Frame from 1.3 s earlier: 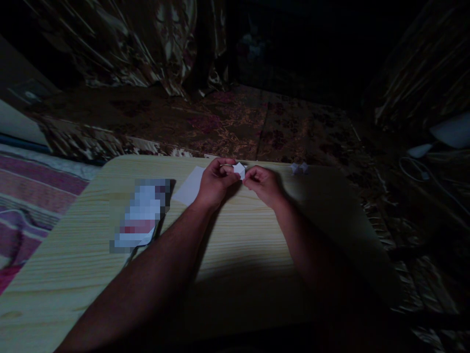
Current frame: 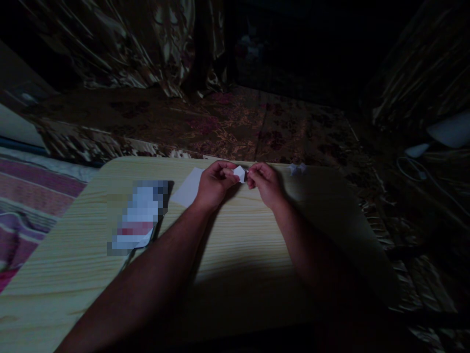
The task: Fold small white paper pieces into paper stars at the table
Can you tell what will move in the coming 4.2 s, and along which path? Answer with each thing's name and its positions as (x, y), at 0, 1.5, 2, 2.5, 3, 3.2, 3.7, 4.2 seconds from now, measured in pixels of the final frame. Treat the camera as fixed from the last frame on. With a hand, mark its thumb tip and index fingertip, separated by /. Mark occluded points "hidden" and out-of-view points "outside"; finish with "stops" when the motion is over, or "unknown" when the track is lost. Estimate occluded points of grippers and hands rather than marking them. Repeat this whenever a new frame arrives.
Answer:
left hand: (241, 178)/(235, 168) (231, 168)/(230, 167) (239, 175)/(234, 170) (236, 172)/(232, 168) stops
right hand: (249, 170)/(251, 172) (244, 174)/(248, 176) (242, 176)/(247, 177) (242, 176)/(247, 178) (242, 176)/(246, 178) (243, 173)/(247, 175) (234, 184)/(245, 173) (241, 180)/(246, 170)

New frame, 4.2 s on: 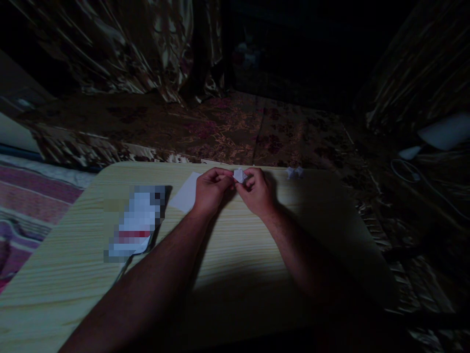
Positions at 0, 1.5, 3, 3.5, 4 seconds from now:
small white folded paper star: (239, 176) (274, 164) hidden (310, 172) (310, 171)
left hand: (234, 177)/(232, 175) (245, 188)/(245, 187) (249, 192)/(251, 189) stops
right hand: (240, 184)/(244, 174) (272, 170)/(280, 163) unknown

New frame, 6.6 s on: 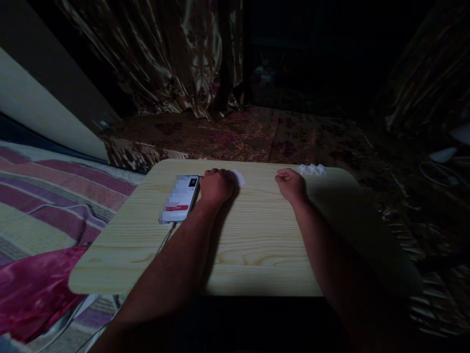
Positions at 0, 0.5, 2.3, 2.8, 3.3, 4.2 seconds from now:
white rectangular paper piece: (237, 178) (236, 177) (237, 176) (235, 176) (240, 169) (257, 166)
left hand: (232, 181)/(226, 176) (230, 180)/(224, 174) (235, 172)/(233, 174) (234, 172)/(232, 175) (240, 168)/(238, 164) (247, 165)/(246, 166)
right hand: (278, 176)/(277, 173) (278, 177)/(278, 173) (263, 208)/(261, 208) unknown

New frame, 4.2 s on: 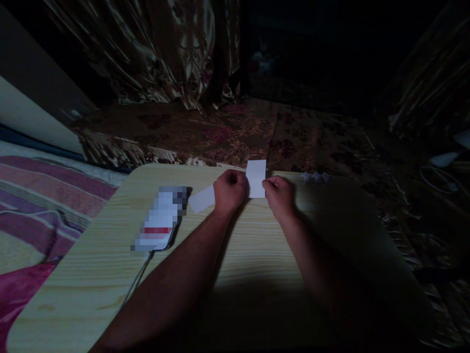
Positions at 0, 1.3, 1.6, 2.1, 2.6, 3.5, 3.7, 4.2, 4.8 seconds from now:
white rectangular paper piece: (256, 178) (258, 188) (257, 189) (256, 189) (259, 194) (255, 185) stops
left hand: (243, 176)/(242, 175) (249, 177)/(248, 170) (242, 174)/(247, 169) (247, 177)/(247, 171) (246, 178)/(245, 175) (251, 177)/(247, 179) (251, 178)/(249, 179) (256, 178)/(254, 178) (256, 181)/(254, 172)
right hand: (264, 181)/(264, 184) (262, 181)/(261, 180) (261, 182)/(260, 181) (258, 185)/(252, 182) (262, 186)/(256, 180) (261, 185)/(259, 170) (262, 181)/(259, 175) stops

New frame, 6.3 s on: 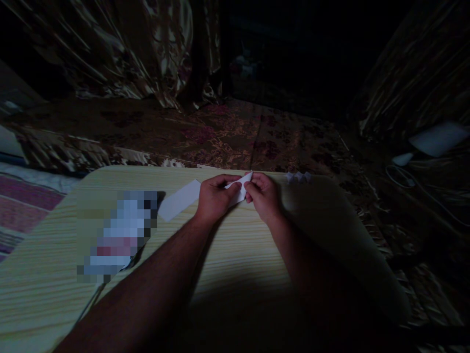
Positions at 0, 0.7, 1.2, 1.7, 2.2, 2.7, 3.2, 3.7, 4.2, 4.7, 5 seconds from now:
right hand: (244, 182)/(246, 178) (243, 182)/(245, 186) (244, 181)/(246, 186) (245, 181)/(247, 185) (250, 179)/(252, 183) (253, 178)/(255, 180) (262, 174)/(262, 177) (245, 182)/(247, 186) (245, 181)/(247, 186) (247, 181)/(251, 188) (251, 179)/(257, 185)

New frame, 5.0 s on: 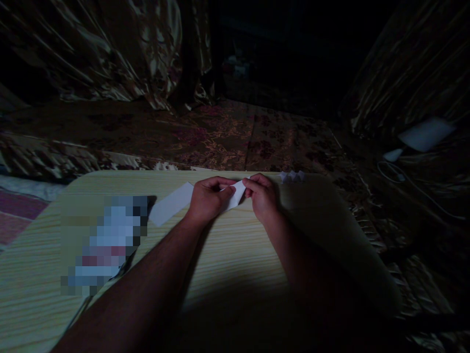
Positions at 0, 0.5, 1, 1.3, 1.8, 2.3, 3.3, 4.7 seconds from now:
white rectangular paper piece: (236, 192) (235, 192) (234, 191) (233, 191) (231, 192) (230, 191) (221, 185) (227, 188)
left hand: (236, 187)/(235, 184) (235, 188)/(234, 184) (234, 186)/(232, 182) (235, 187)/(232, 182) (232, 184)/(230, 181) (231, 183)/(228, 179) (221, 178)/(218, 174) (228, 184)/(225, 179)
right hand: (244, 180)/(250, 186) (255, 175)/(256, 177) (241, 180)/(243, 186) (237, 182)/(239, 187) (235, 183)/(240, 190) (233, 186)/(238, 193) (230, 189)/(237, 201) (232, 187)/(235, 198)

